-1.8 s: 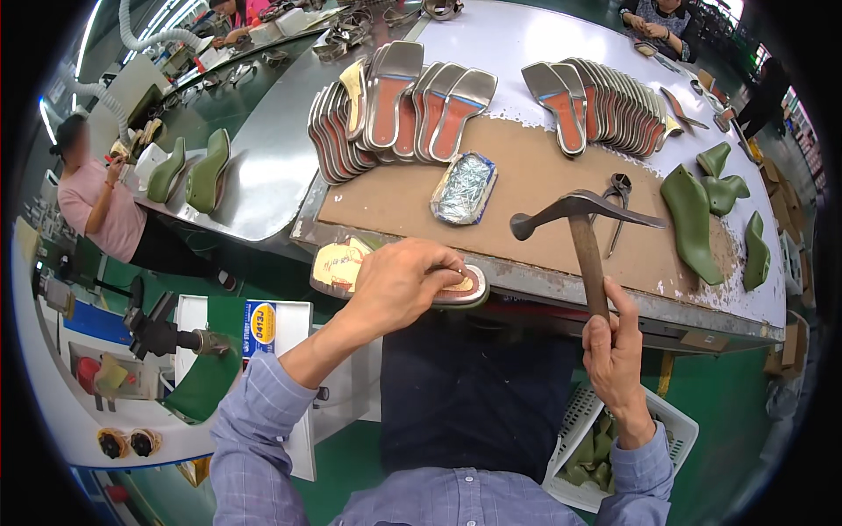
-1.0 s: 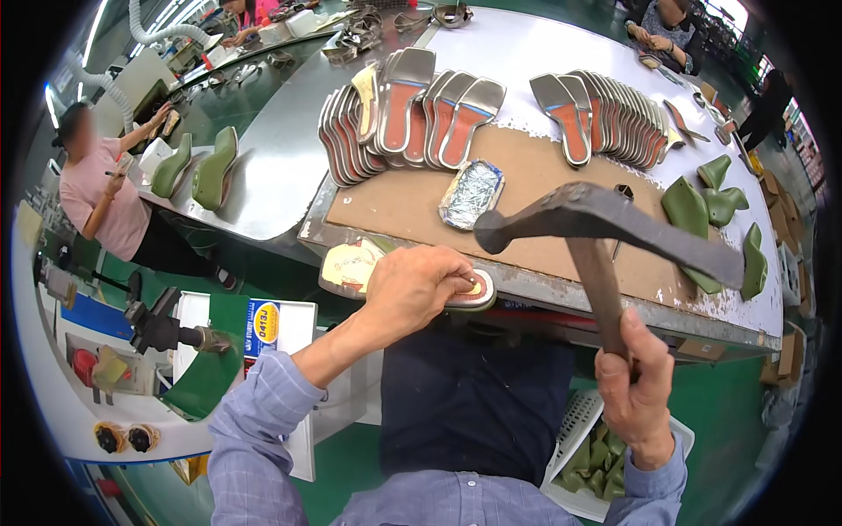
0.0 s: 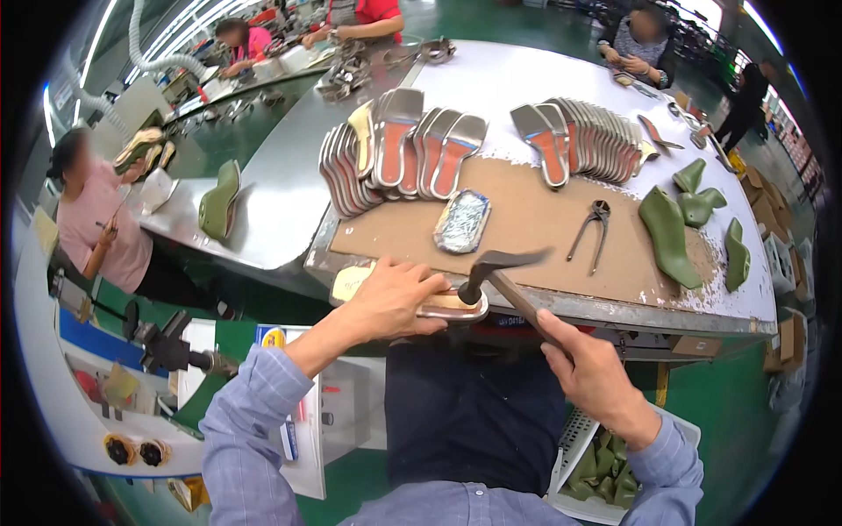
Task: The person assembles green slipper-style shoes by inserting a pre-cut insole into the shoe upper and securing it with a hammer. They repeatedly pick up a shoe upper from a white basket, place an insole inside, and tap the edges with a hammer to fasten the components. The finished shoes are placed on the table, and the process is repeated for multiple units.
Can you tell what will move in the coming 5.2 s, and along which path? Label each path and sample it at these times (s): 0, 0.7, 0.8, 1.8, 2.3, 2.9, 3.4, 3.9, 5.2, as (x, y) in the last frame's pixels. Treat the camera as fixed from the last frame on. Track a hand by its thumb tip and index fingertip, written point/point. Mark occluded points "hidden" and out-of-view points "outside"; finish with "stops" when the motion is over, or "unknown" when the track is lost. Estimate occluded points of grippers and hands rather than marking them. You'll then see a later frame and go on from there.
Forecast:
cobbler's hammer with wooden handle: (513, 295) (512, 310) (514, 307) (602, 264) (602, 262) (602, 263) (587, 260) (595, 270) (595, 270)
green shoe last: (405, 305) (406, 305) (407, 307) (340, 206) (243, 210) (231, 188) (227, 195) stops
silver-edged insole: (408, 295) (407, 294) (408, 296) (288, 233) (262, 218) (239, 199) hidden hidden hidden
silver-edged insole: hidden hidden hidden hidden hidden hidden (317, 168) (272, 156) (352, 251)
green shoe last: (668, 237) (668, 237) (668, 237) (668, 237) (668, 237) (668, 237) (668, 237) (669, 231) (627, 212)
left hand: (437, 328)/(440, 291) (441, 328)/(443, 265) (442, 327)/(441, 257) (344, 217)/(325, 163) (240, 228)/(218, 238) (222, 186)/(206, 175) (329, 175)/(334, 187) (263, 143)/(261, 142) (362, 293)/(376, 300)
right hand: (550, 358)/(546, 319) (542, 365)/(556, 324) (540, 366)/(552, 325) (618, 303)/(615, 277) (621, 302)/(618, 278) (623, 308)/(621, 284) (609, 306)/(605, 285) (667, 253)/(691, 242) (652, 168)/(650, 163)

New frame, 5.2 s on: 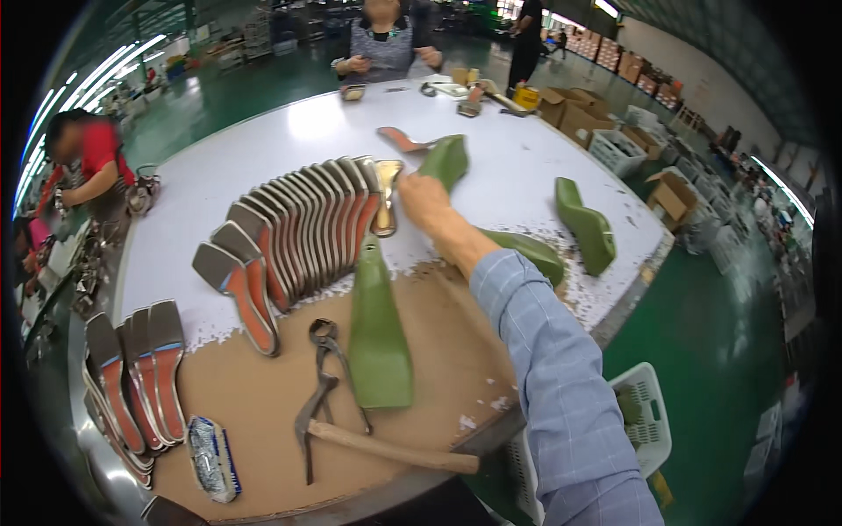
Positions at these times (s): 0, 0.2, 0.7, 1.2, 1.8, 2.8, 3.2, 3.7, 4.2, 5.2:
cobbler's hammer with wooden handle: (372, 446) (372, 446) (372, 446) (372, 446) (372, 446) (372, 446) (367, 403) outside outside hidden
green shoe last: (445, 163) (449, 166) hidden outside outside outside outside outside outside outside
silver-edged insole: (171, 513) (228, 518) outside outside outside outside outside outside outside outside
left hand: outside outside/(233, 508) unknown
right hand: (412, 193)/(407, 187) (454, 172)/(453, 167) outside outside outside outside/(267, 524) (436, 433)/(412, 413) outside outside outside

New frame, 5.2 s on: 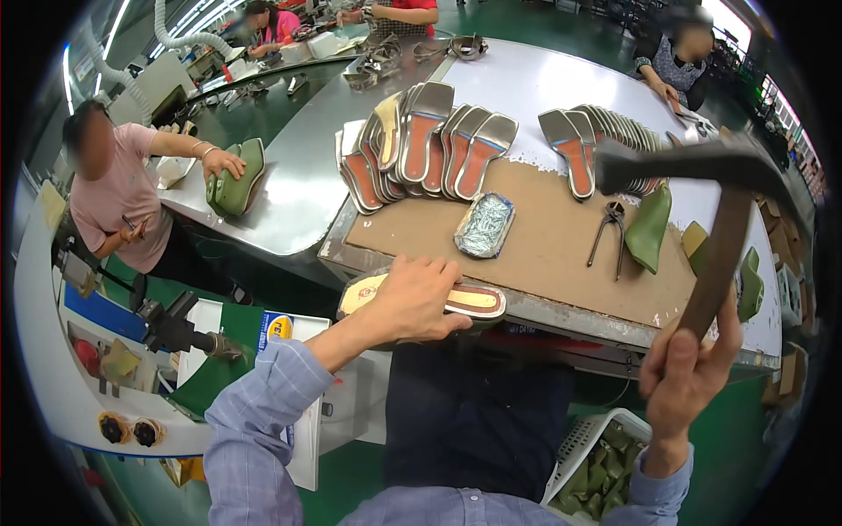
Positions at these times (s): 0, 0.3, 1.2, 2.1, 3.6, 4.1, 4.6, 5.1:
cobbler's hammer with wooden handle: (721, 243) (600, 266) (585, 283) stops
green shoe last: (421, 316) (419, 316) (235, 186) (257, 197) stops
silver-edged insole: (421, 297) (419, 299) hidden (274, 203) stops
green shoe last: (649, 229) (649, 229) (649, 229) (676, 280) (363, 283) (408, 331) (417, 333) (417, 336)
silver-edged insole: hidden hidden (564, 144) (568, 139) hidden (410, 301) (426, 307) (424, 307)
silver-edged insole: (570, 151) (570, 151) (570, 151) (565, 142) (510, 239) (519, 239) stops
left hand: (462, 322)/(449, 284) (458, 324)/(445, 285) (226, 207)/(213, 204) (577, 169)/(546, 145) (320, 242)/(370, 222) (349, 291)/(358, 270) (475, 219)/(474, 218) (481, 204)/(476, 201)
right hand: (680, 337)/(719, 277) (590, 346)/(608, 305) (639, 242)/(667, 239) (676, 311)/(688, 296) (506, 271)/(506, 234) (476, 333)/(469, 306) (471, 337)/(465, 309) (470, 335)/(463, 309)

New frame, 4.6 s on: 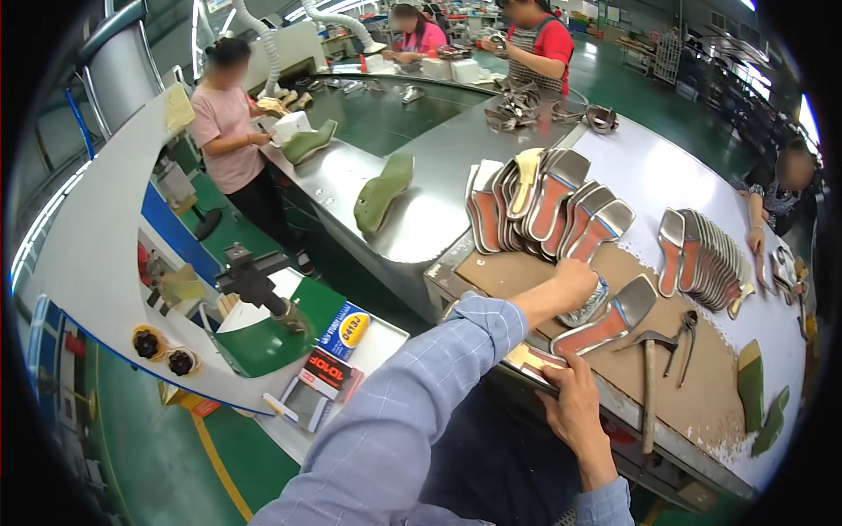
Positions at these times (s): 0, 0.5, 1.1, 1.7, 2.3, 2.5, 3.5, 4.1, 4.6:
cobbler's hammer with wooden handle: (650, 384) (650, 384) (650, 384) (656, 369) (657, 383) (659, 390) (722, 407) (599, 400) (705, 414)
green shoe last: (520, 376) (519, 376) (504, 370) (511, 360) (506, 361) (509, 360) (506, 362) (508, 362) (530, 273)
left hand: (576, 290)/(576, 288) (591, 280)/(587, 275) (584, 282)/(587, 275) (561, 365)/(558, 361) (556, 364)/(554, 360) (559, 371)/(557, 363) (530, 386)/(544, 352) (535, 388)/(546, 354) (546, 263)/(541, 218)
right hand: (540, 395)/(549, 368) (540, 393)/(548, 368) (540, 392)/(545, 366) (654, 420)/(660, 393) (639, 449)/(658, 418) (634, 456)/(658, 426) (654, 471)/(701, 448) (586, 452)/(603, 427) (693, 452)/(703, 433)

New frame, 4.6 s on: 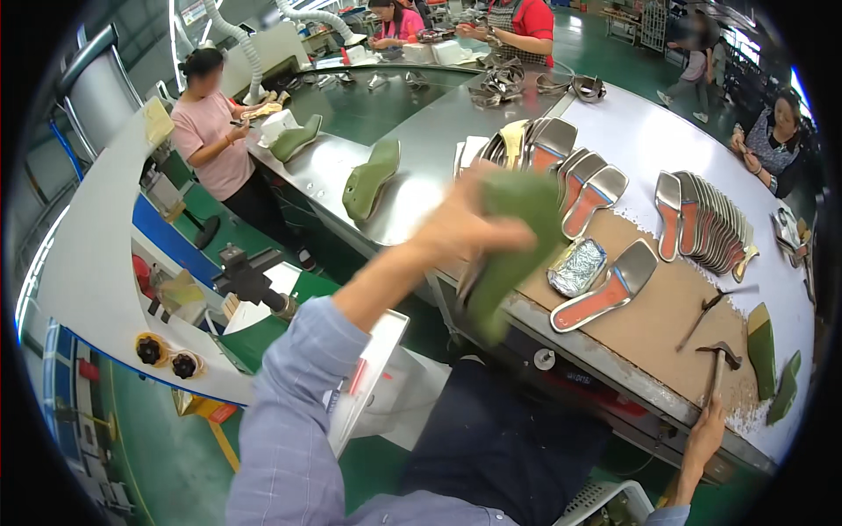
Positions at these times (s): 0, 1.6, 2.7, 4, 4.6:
green shoe last with tan toe: (762, 350) (780, 347) (745, 307) stops
silver-edged insole: hidden (450, 99) (610, 480) (612, 441) (639, 447)
green shoe last: hidden hidden outside (591, 468) (618, 479)
green shoe last: hidden hidden hidden (595, 501) outside
left hand: (526, 230)/(519, 186) (438, 107)/(441, 106) (617, 481)/(607, 476) (606, 459)/(576, 476) (628, 461)/(616, 477)
right hand: (706, 418)/(715, 398) (767, 384)/(783, 383) outside (584, 504)/(589, 520) outside

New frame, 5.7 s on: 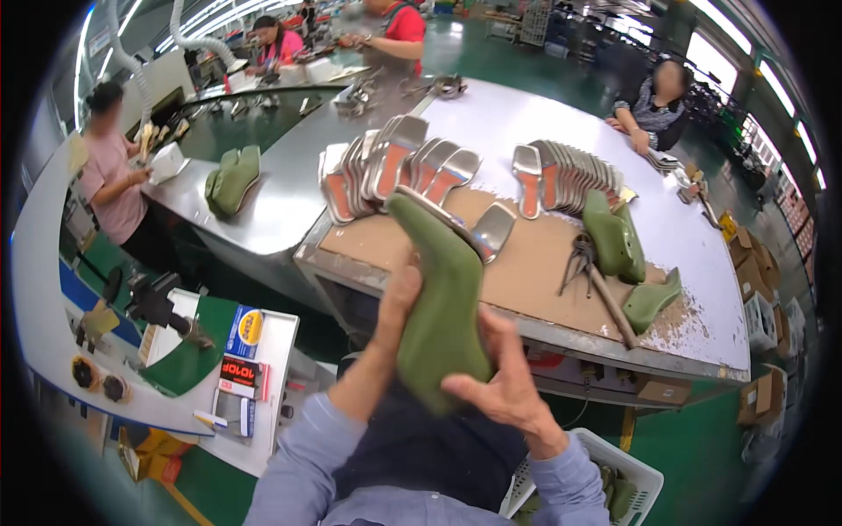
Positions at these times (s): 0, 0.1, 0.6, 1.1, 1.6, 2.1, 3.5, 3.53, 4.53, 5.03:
cobbler's hammer with wooden handle: (605, 296) (605, 296) (605, 296) (605, 296) (605, 296) (604, 288) (541, 307) (550, 307) (499, 307) (497, 304)
silver-edged insole: (441, 217) (408, 251) (377, 285) (405, 288) (394, 285) (387, 287) (386, 290) (387, 290) (387, 296) (383, 297)
green shoe last: (441, 309) (433, 302) (378, 311) (408, 311) (393, 308) (391, 304) (384, 304) (385, 305) (385, 310) (381, 312)
left hand: (384, 266)/(432, 260) (354, 229)/(392, 208) (323, 272)/(324, 255) (444, 239)/(443, 238) (454, 228)/(457, 221) (435, 299)/(433, 293) (423, 317)/(424, 280) (420, 321)/(421, 282) (427, 323)/(413, 289) (418, 323)/(417, 252)
right hand: (448, 375)/(480, 308) (455, 340)/(475, 285) (418, 328)/(399, 293) (422, 329)/(407, 292) (419, 327)/(403, 291) (601, 316)/(603, 295) (542, 369)/(554, 329) (548, 372)/(561, 331) (518, 356)/(521, 320) (501, 360)/(509, 328)

